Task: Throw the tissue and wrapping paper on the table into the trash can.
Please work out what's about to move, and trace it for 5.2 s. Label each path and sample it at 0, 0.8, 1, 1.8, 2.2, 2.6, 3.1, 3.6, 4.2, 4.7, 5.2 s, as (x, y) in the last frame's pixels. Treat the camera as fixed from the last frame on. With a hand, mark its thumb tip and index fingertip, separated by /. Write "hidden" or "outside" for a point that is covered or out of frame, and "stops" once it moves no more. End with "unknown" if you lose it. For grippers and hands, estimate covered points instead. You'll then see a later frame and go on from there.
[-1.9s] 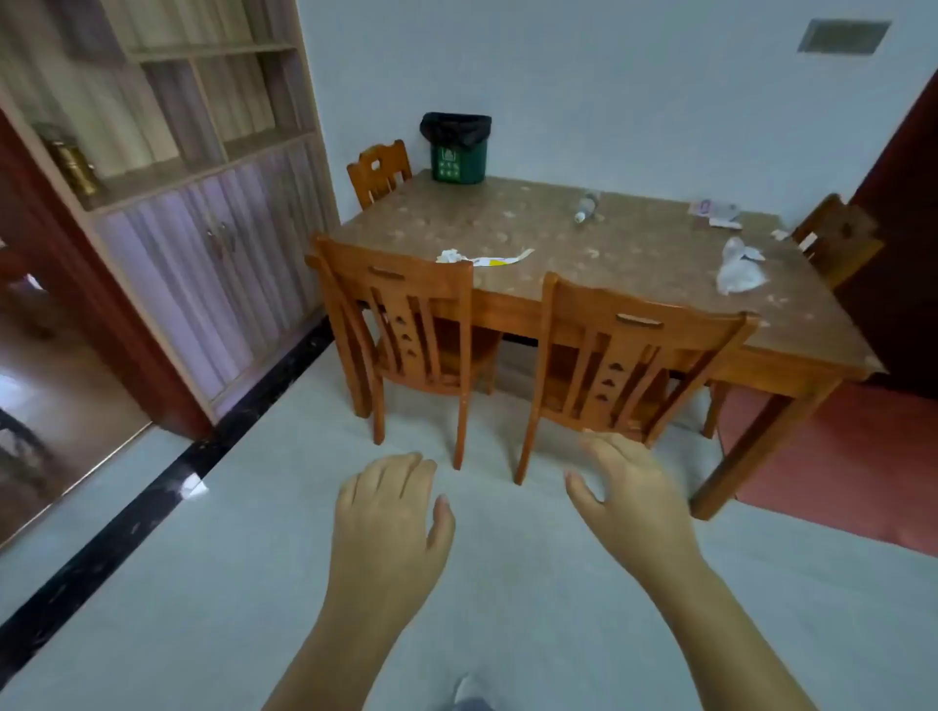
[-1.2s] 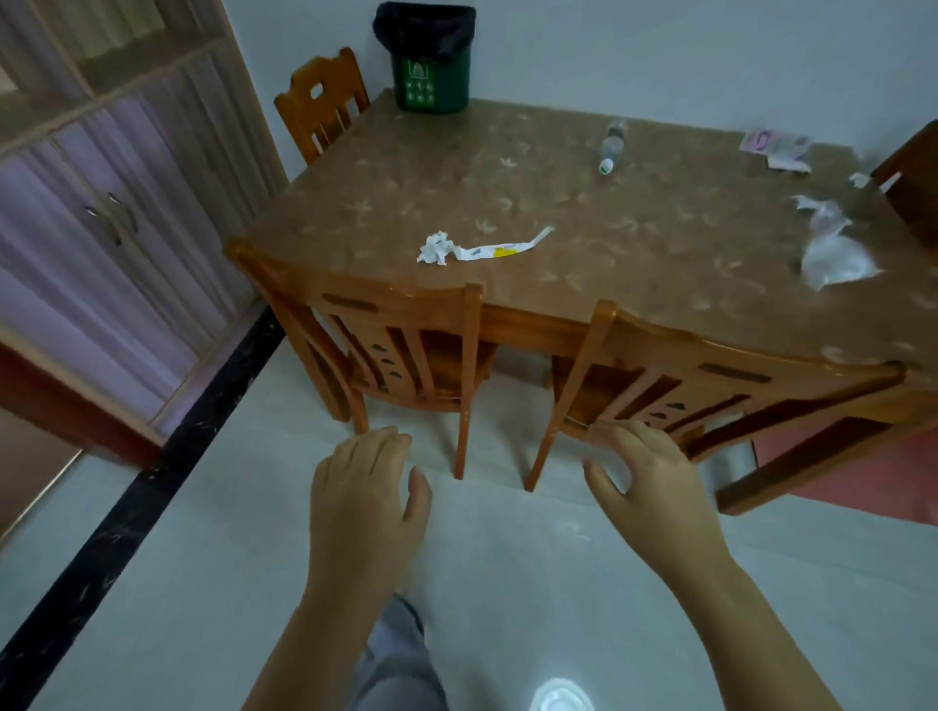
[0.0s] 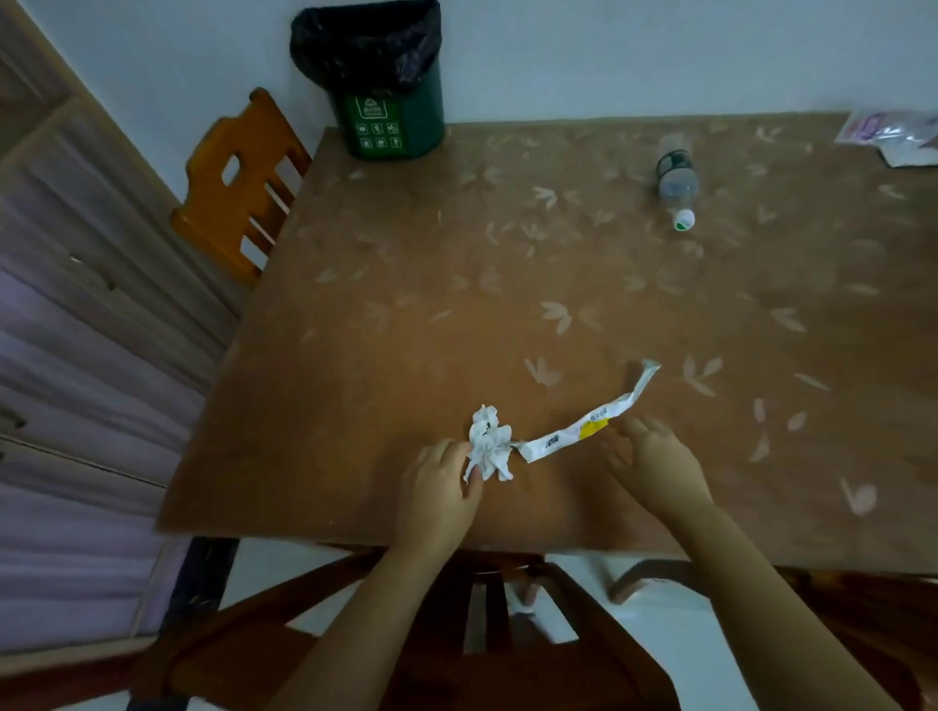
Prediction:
crumpled white tissue: (488, 444) (477, 464) (454, 470) (305, 482) outside outside outside (25, 221) (128, 96) (220, 31) outside
long white and yellow wrapper strip: (591, 424) (576, 427) (573, 433) (437, 429) (115, 504) outside (74, 344) (123, 220) (182, 99) outside outside
left hand: (474, 474)/(471, 458) (473, 476)/(476, 475) (449, 479)/(451, 480) (301, 498)/(298, 499) outside outside outside (10, 225)/(18, 218) (119, 101)/(120, 89) (211, 33)/(213, 21) outside
right hand: (612, 445)/(612, 423) (575, 429)/(583, 418) (574, 426)/(579, 420) (461, 443)/(467, 448) (153, 515)/(141, 523) (31, 539)/(26, 542) (97, 359)/(90, 357) (136, 235)/(126, 229) (186, 113)/(173, 101) outside outside

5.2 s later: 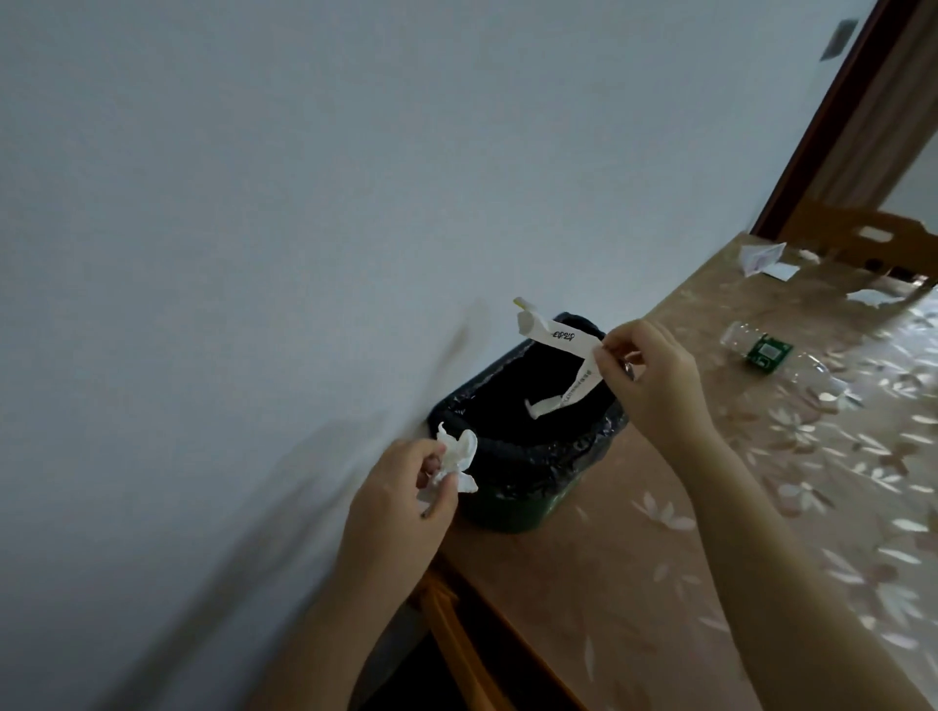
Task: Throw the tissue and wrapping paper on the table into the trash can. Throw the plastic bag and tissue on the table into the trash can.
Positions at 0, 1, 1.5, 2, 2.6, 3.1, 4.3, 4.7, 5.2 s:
crumpled white tissue: (456, 459) (525, 395) hidden hidden hidden hidden hidden hidden hidden
left hand: (457, 479)/(449, 453) (519, 401)/(516, 400) (553, 499)/(551, 484) (694, 687)/(702, 659) unknown
right hand: (601, 351)/(604, 351) (626, 469)/(630, 441) (651, 550)/(658, 517) outside unknown

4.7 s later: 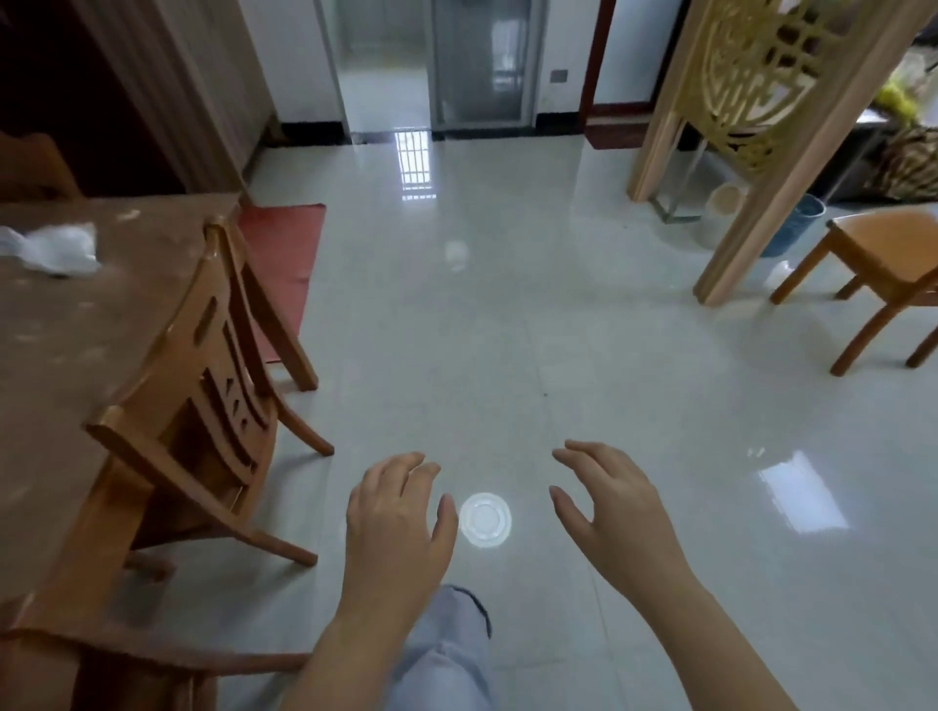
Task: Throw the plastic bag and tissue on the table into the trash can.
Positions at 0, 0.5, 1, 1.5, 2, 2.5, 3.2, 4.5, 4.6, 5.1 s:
translucent white plastic bag: (59, 249) (59, 249) (59, 249) (59, 249) (59, 249) (59, 249) outside (65, 188) (77, 182) (202, 172)
wrinkled flat white tissue: (9, 239) (9, 239) (9, 239) (9, 239) (9, 239) (9, 239) (9, 239) (61, 215) (65, 208) (140, 172)
left hand: (444, 494)/(434, 479) (337, 255)/(334, 252) (305, 137)/(302, 145) (184, 137)/(179, 150) (89, 191)/(66, 198) (102, 233)/(81, 230) outside (75, 182)/(67, 160) (90, 178)/(81, 152) (216, 165)/(213, 144)
right hand: (558, 488)/(559, 455) (407, 247)/(409, 236) (364, 148)/(363, 145) (245, 131)/(240, 134) (121, 140)/(116, 151) (80, 176)/(62, 181) outside (81, 202)/(80, 200) (82, 194)/(82, 191) (165, 166)/(160, 160)

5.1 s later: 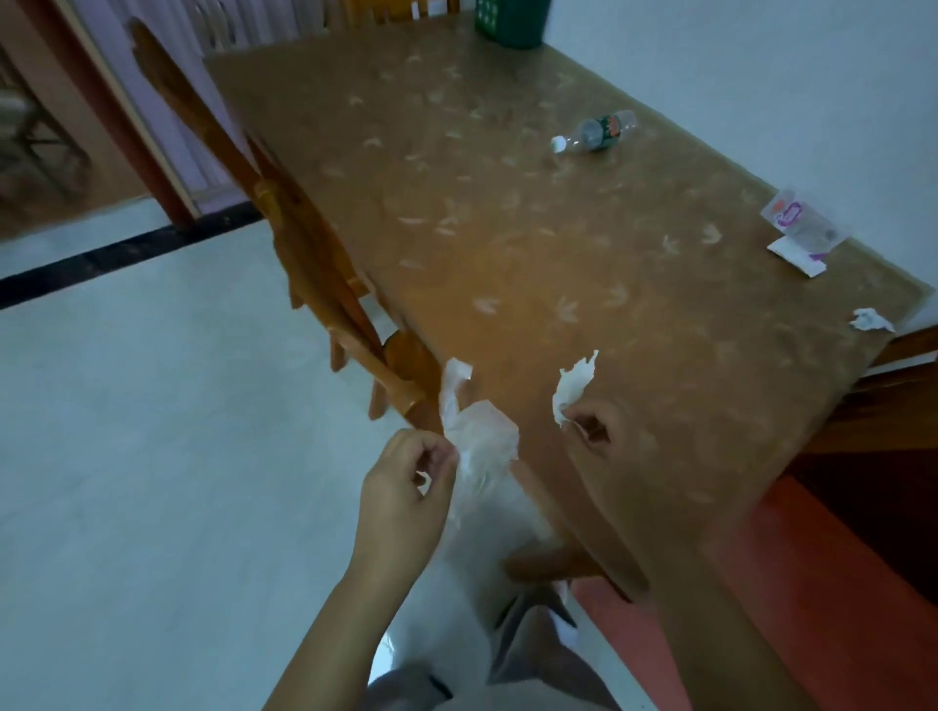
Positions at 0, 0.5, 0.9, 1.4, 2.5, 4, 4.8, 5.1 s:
translucent white plastic bag: (478, 440) (179, 475) (68, 337) (66, 184) outside outside outside outside
wrinkled flat white tissue: (573, 387) (263, 373) (138, 240) (139, 143) outside outside outside hidden
left hand: (452, 455)/(459, 462) (147, 502)/(138, 504) (31, 338)/(26, 327) (24, 172)/(20, 156) outside outside outside outside
right hand: (568, 427)/(565, 415) (226, 411)/(256, 407) (133, 261)/(129, 255) (134, 140)/(128, 130) outside outside outside outside

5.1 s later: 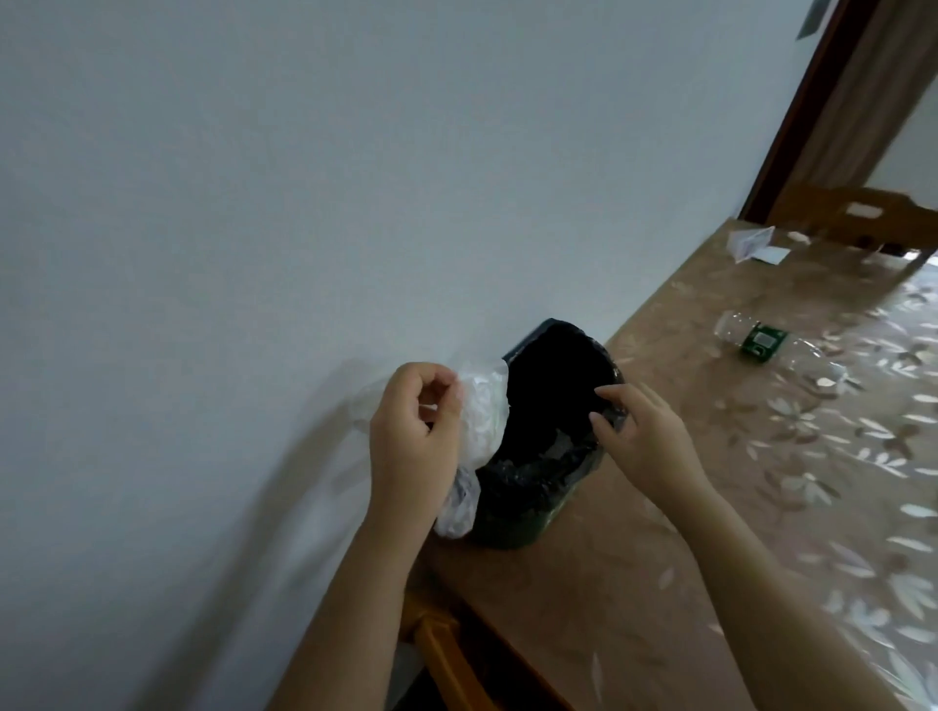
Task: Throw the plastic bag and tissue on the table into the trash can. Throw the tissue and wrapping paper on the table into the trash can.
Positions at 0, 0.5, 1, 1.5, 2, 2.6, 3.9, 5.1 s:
translucent white plastic bag: (476, 425) (535, 398) hidden hidden hidden hidden hidden hidden
left hand: (458, 381)/(460, 381) (526, 366)/(530, 365) (665, 566)/(658, 550) outside unknown
right hand: (592, 413)/(596, 388) (656, 461)/(658, 438) (740, 634)/(755, 598) outside unknown

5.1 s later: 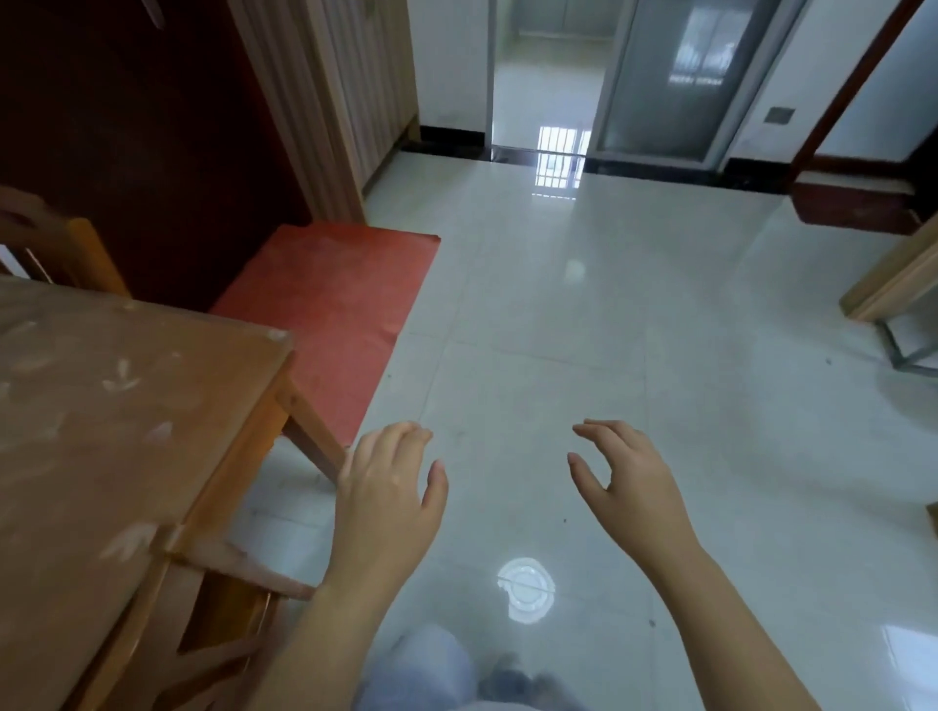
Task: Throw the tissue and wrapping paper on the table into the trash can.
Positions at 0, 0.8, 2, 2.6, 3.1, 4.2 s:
left hand: (433, 461)/(425, 442) (347, 168)/(346, 172) (56, 97)/(50, 109) outside outside outside
right hand: (575, 460)/(579, 435) (390, 155)/(394, 161) (105, 96)/(96, 99) outside outside outside

